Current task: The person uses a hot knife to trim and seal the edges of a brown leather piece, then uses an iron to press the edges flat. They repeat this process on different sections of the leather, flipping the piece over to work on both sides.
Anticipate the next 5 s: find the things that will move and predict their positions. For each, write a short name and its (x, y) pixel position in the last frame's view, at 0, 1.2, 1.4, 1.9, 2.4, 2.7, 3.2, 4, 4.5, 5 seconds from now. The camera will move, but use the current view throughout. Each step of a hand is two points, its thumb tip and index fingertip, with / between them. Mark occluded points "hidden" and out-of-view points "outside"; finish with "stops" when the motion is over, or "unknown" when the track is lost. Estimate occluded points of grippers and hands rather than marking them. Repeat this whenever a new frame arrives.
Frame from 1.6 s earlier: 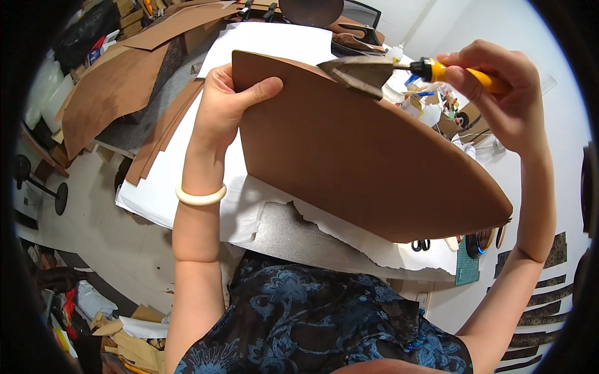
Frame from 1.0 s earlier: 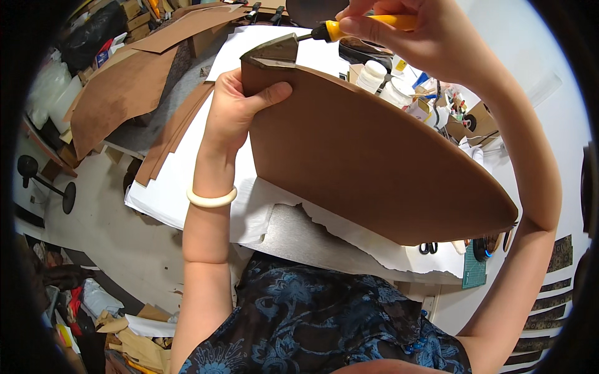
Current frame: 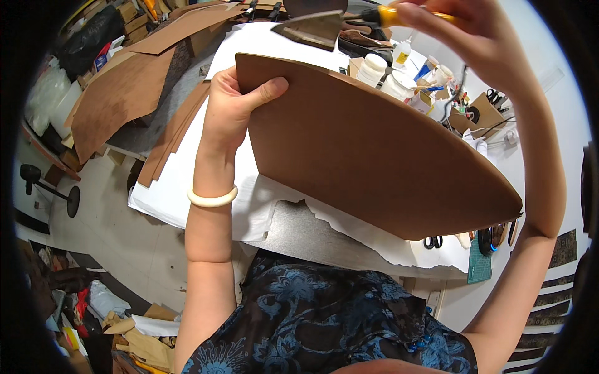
brown fabric-covered panel: (367, 150) (376, 153) (395, 140) (334, 138) (323, 144) (316, 132) (285, 168) (276, 131) stops
yellow-handled hot knife: (376, 16) (489, 62) (507, 92) (454, 106) (423, 121) (403, 143) (395, 180) (397, 162) (396, 163) (397, 179)
left hand: (284, 85)/(281, 71) (269, 71)/(268, 57) (276, 4)/(285, 0) outside (325, 228)/(343, 211) (288, 182)/(295, 169) (275, 224)/(269, 210) (274, 236)/(266, 212) (275, 238)/(268, 214) (271, 232)/(262, 207)
right hand: (391, 16)/(405, 28) (511, 81)/(495, 90) (514, 116)/(501, 134) (424, 158)/(437, 139) (373, 133)/(396, 134) (363, 155)/(380, 160) (400, 191)/(386, 194) (403, 178)/(397, 175) (403, 176)/(397, 175) (402, 192)/(399, 185)

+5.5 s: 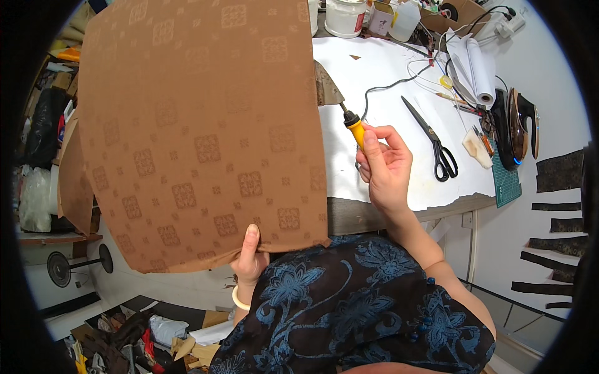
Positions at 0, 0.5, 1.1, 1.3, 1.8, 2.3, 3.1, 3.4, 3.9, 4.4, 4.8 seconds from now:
brown fabric-covered panel: (201, 126) (194, 127) (191, 133) (189, 133) (186, 136) (179, 139) (172, 151) (174, 153) (172, 153) (175, 155) (170, 158)
yellow-handled hot knife: (351, 120) (349, 148) (338, 141) (349, 143) (340, 157) (342, 170) (354, 181) (340, 189) (351, 187) (356, 193) (361, 199)
left hand: (253, 231)/(233, 205) (242, 227)/(223, 202) (243, 229)/(224, 204) (237, 226)/(219, 203) (237, 224)/(221, 199) (230, 218)/(210, 194) (215, 214)/(201, 188) (214, 211)/(200, 187) (210, 210)/(196, 186) (204, 208)/(195, 186) (200, 208)/(193, 187)
right hand: (365, 136)/(357, 133) (363, 162)/(361, 151) (356, 154)/(345, 152) (362, 158)/(355, 153) (352, 173)/(347, 166) (354, 185)/(352, 178) (363, 198)/(359, 190) (352, 203)/(351, 197) (360, 204)/(359, 194) (358, 206)/(362, 194) (358, 209)/(365, 200)

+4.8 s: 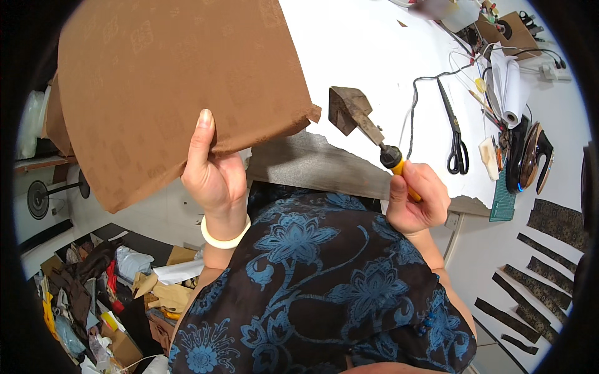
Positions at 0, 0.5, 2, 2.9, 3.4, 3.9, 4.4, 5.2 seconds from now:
brown fabric-covered panel: (176, 58) (186, 57) (233, 25) (272, 1) (273, 2) outside (291, 18) (320, 40)
yellow-handled hot knife: (390, 157) (398, 146) (407, 81) (465, 33) (478, 10) (465, 5) (351, 56) (443, 39)
left hand: (196, 123)/(193, 98) (196, 125)/(201, 100) (259, 136)/(246, 102) (278, 150)/(264, 111) (277, 151)/(261, 112) (267, 143)/(255, 103) (256, 95)/(288, 58) (169, 60)/(224, 34)
right hand: (382, 167)/(397, 159) (395, 163)/(404, 149) (421, 104)/(410, 95) (474, 55)/(464, 51) (487, 28)/(479, 26) (482, 23)/(466, 22) (330, 57)/(325, 71) (415, 56)/(432, 57)

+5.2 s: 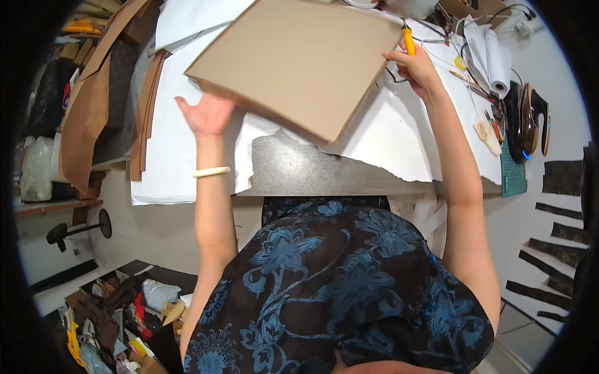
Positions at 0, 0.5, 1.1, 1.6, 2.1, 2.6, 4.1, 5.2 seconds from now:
brown fabric-covered panel: (299, 61) (299, 83) stops
yellow-handled hot knife: (406, 30) (423, 28) (547, 104) (513, 119) (470, 137) (427, 154) (397, 136) (437, 27)
left hand: (170, 100)/(215, 71) (281, 160)/(299, 151) (396, 135)/(390, 109) (391, 124)/(390, 110) (385, 118)/(386, 106) (385, 110)/(379, 108) (359, 120)/(344, 112) (360, 120)/(348, 117)
right hand: (384, 54)/(401, 50) (413, 39)/(420, 48) (549, 120)/(544, 109) unknown

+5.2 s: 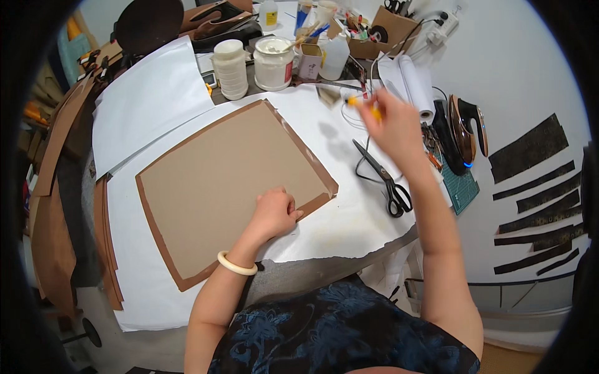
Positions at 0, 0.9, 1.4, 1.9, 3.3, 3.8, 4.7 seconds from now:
copper and black clothes iron: (467, 129) (467, 129) (469, 115) (348, 231) (324, 226) (364, 229) (346, 235)
left hand: (301, 213)/(289, 215) (295, 216)/(282, 218) (293, 217)/(276, 217) (287, 214)/(273, 217) (271, 228)/(257, 229) (279, 237)/(265, 223) (277, 236)/(267, 219)
right hand: (362, 106)/(371, 108) (444, 68)/(458, 63) (469, 95)/(483, 103) (358, 237)/(361, 210) (320, 226)/(334, 204) (367, 219)/(377, 203) (338, 225)/(350, 209)

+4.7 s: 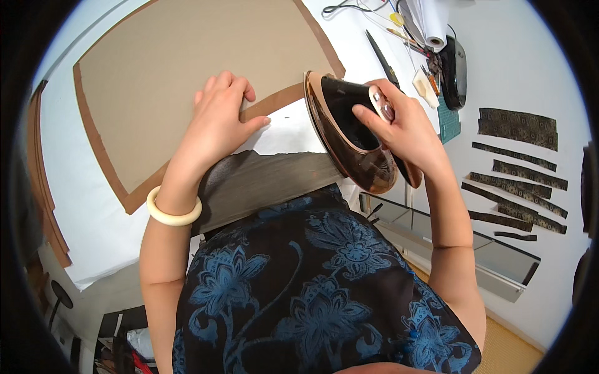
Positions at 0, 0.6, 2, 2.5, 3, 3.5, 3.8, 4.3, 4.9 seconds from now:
copper and black clothes iron: (354, 129) (328, 131) (282, 119) (265, 131) (254, 143) (238, 143) (222, 156) (195, 153) (182, 170)
left hand: (259, 121)/(248, 98) (259, 115)/(239, 115) (213, 134)/(195, 139) (215, 128)/(197, 133) (191, 151)/(172, 152) (169, 171)/(147, 174) (168, 169)/(151, 169) (158, 177)/(135, 178) (159, 171)/(140, 174)
right hand: (356, 114)/(367, 99) (337, 160)/(351, 126) (293, 132)/(321, 102) (277, 154)/(299, 118) (264, 172)/(290, 136) (246, 171)/(264, 133) (229, 186)/(244, 150) (218, 171)/(222, 125) (201, 194)/(196, 160)

